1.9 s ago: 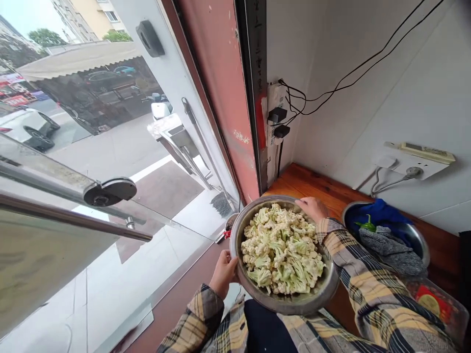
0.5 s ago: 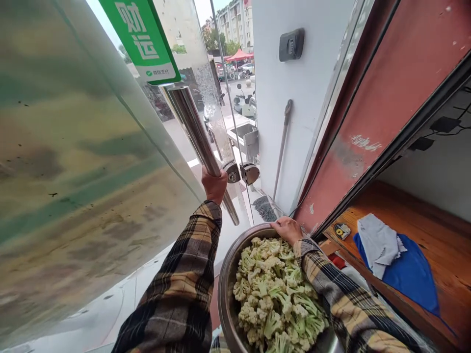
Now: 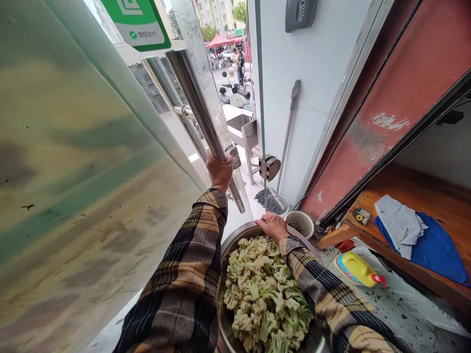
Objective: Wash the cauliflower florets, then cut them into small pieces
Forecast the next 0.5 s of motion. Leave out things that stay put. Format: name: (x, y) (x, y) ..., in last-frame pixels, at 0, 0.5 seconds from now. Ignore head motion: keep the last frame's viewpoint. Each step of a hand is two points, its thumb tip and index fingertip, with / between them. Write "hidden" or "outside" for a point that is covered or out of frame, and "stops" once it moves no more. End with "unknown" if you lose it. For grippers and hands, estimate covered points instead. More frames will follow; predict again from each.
steel bowl of cauliflower florets: (268, 294) (232, 276)
glass door with steel bar handle: (107, 176) (123, 156)
left hand: (226, 155)/(219, 154) (218, 152)/(209, 147)
right hand: (257, 221)/(262, 223) (235, 214)/(240, 216)

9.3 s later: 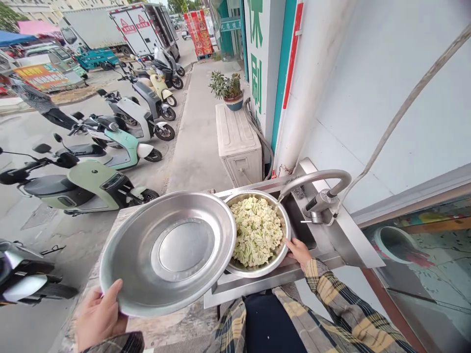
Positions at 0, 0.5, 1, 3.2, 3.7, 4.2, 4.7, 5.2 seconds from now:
steel bowl of cauliflower florets: (255, 232) (277, 248) stops
empty stainless steel basin: (171, 252) (186, 254) (256, 236) (224, 222) (215, 217) (218, 216) (214, 220) (213, 222)
left hand: (124, 278)/(114, 286) (136, 275)/(128, 279) (214, 248)/(210, 247) (213, 266)/(210, 257) (187, 248)/(186, 243) (194, 253)/(192, 253) (184, 254)/(184, 249) (204, 264)/(202, 269)
right hand: (283, 240)/(282, 239) (267, 237)/(268, 229) unknown

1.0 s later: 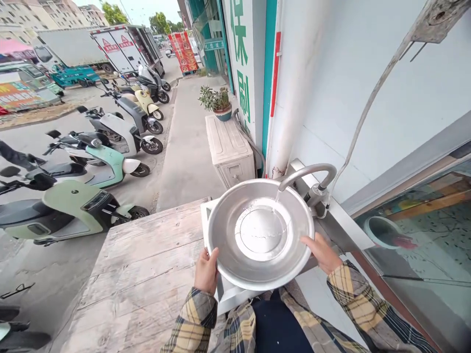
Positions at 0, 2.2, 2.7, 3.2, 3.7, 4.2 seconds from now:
empty stainless steel basin: (261, 233) (228, 223) (219, 219) (223, 218) (220, 221) (219, 223)
left hand: (222, 248)/(217, 249) (223, 266)/(218, 258) (196, 250)/(193, 246) (203, 254)/(201, 255) (194, 255)/(194, 250) (215, 262)/(213, 268)

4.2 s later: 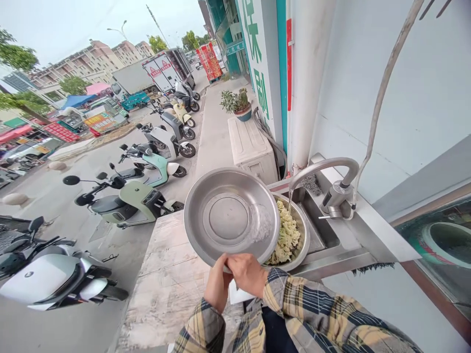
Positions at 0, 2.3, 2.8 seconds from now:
steel bowl of cauliflower florets: (286, 233) (280, 223) (279, 224)
empty stainless steel basin: (231, 218) (234, 246) (236, 241)
left hand: (225, 252)/(225, 257) (187, 266)/(197, 251) (196, 248)/(211, 237)
right hand: (229, 267)/(223, 268) (302, 231)/(299, 232) (299, 242)/(295, 239)

